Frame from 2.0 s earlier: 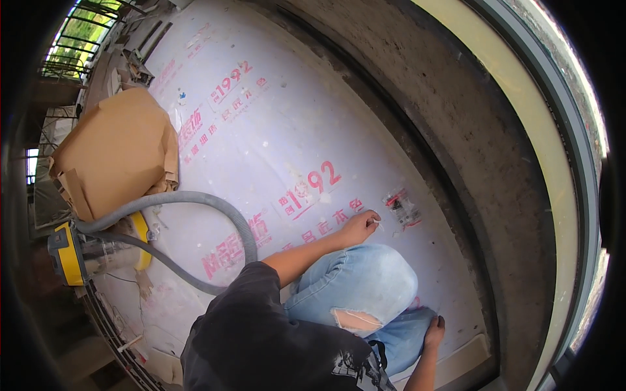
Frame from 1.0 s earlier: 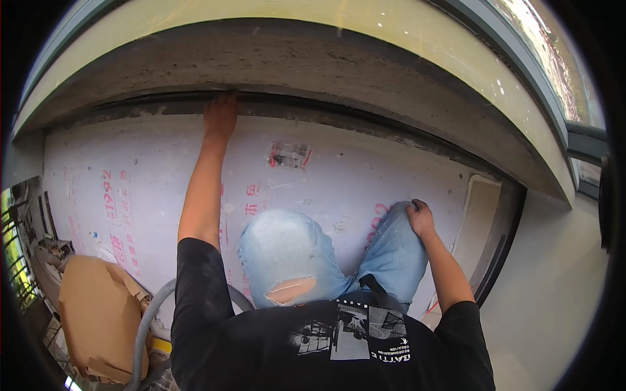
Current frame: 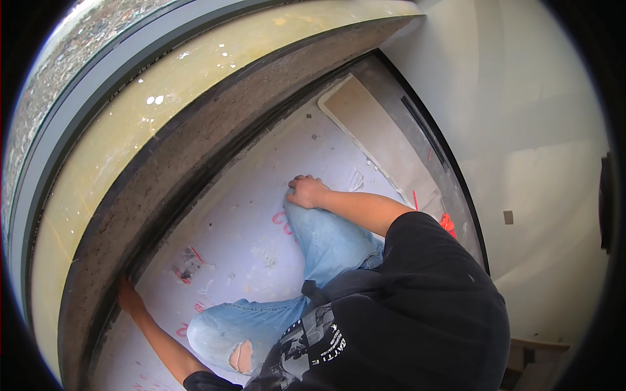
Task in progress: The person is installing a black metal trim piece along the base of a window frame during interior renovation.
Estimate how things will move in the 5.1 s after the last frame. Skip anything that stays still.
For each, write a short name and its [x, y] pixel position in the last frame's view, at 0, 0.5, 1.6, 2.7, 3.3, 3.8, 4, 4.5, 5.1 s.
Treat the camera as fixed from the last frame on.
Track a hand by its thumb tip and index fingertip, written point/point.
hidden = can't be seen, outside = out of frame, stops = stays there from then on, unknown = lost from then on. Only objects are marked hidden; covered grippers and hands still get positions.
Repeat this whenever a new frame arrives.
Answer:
long black metal trim strip: [156, 235] [154, 236] [203, 209] [308, 106] [347, 72] stops
left hand: [129, 279]/[122, 274] [129, 289]/[124, 286] [177, 345]/[165, 338] [315, 93]/[311, 83] [305, 94]/[298, 86] [303, 96]/[294, 90] [302, 94]/[294, 93] [307, 91]/[300, 91] [308, 92]/[300, 92]

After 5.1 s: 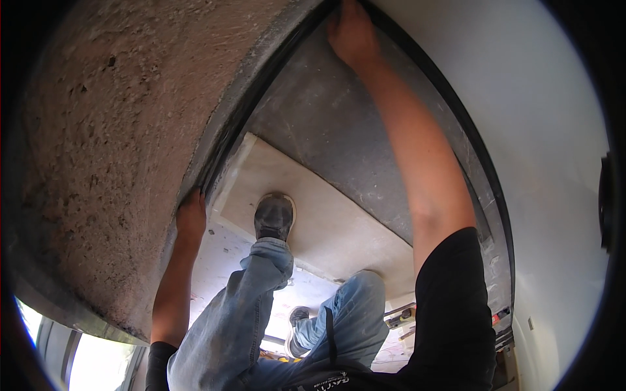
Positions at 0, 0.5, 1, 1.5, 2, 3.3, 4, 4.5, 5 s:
long black metal trim strip: [205, 186] [203, 187] [197, 217] [195, 220] [186, 245] [250, 385] [271, 357] outside [241, 354]
clear plastic protective film: hidden hidden hidden hidden hidden hidden outside outside [246, 382]
left hand: [202, 195]/[198, 190] [200, 200]/[196, 197] [195, 228]/[193, 226] [192, 232]/[190, 229] [179, 252]/[176, 248] [243, 374]/[233, 370] [267, 360]/[258, 354] outside unknown
right hand: [335, 18]/outside [329, 19]/outside [328, 20]/[342, 0] [329, 33]/[341, 11] [338, 140]/[346, 111] outside outside outside [320, 371]/[335, 365]

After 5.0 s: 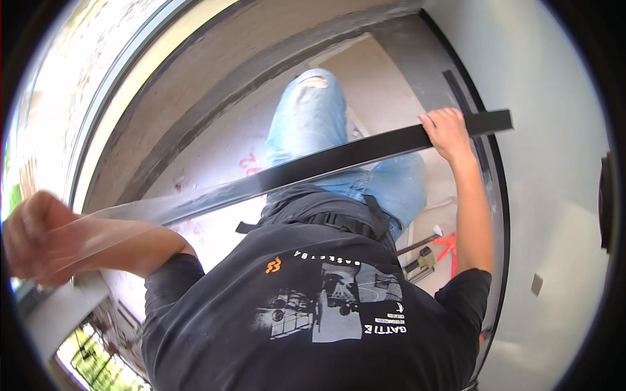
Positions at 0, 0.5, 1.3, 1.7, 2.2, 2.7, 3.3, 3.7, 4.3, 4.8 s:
long black metal trim strip: [269, 180] [263, 192] [231, 195] [243, 206] [224, 215] [186, 267] [162, 267] [159, 257] [195, 230] [202, 226]
clear plastic protective film: [298, 162] [257, 177] [120, 288] [180, 213] [163, 234] [112, 318] [113, 316] [97, 334] [145, 296] hidden
right hand: [421, 118]/[430, 122] [350, 152]/[374, 149] [434, 124]/[453, 122] [464, 146]/[473, 140] [400, 186]/[378, 149] [383, 188]/[357, 156] [253, 221]/[210, 205] [271, 185]/[240, 167] [221, 202]/[184, 178] [203, 230]/[172, 213]

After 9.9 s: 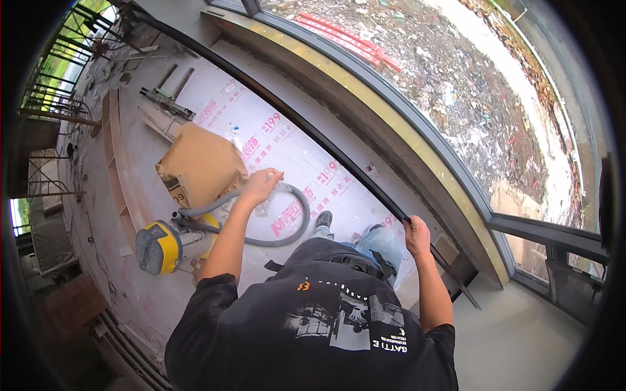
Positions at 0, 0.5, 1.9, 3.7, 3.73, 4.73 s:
long black metal trim strip: [323, 142] [403, 128] [427, 140] hidden hidden hidden
left hand: [280, 176]/[278, 180] [284, 277]/[278, 275] [300, 299]/[294, 300] [209, 305]/[207, 293] [208, 307]/[207, 294] [328, 283]/[332, 289]
right hand: [405, 221]/[408, 221] [439, 163]/[444, 166] [438, 158]/[437, 158] [217, 312]/[199, 307] [216, 315]/[197, 309] [226, 225]/[220, 234]

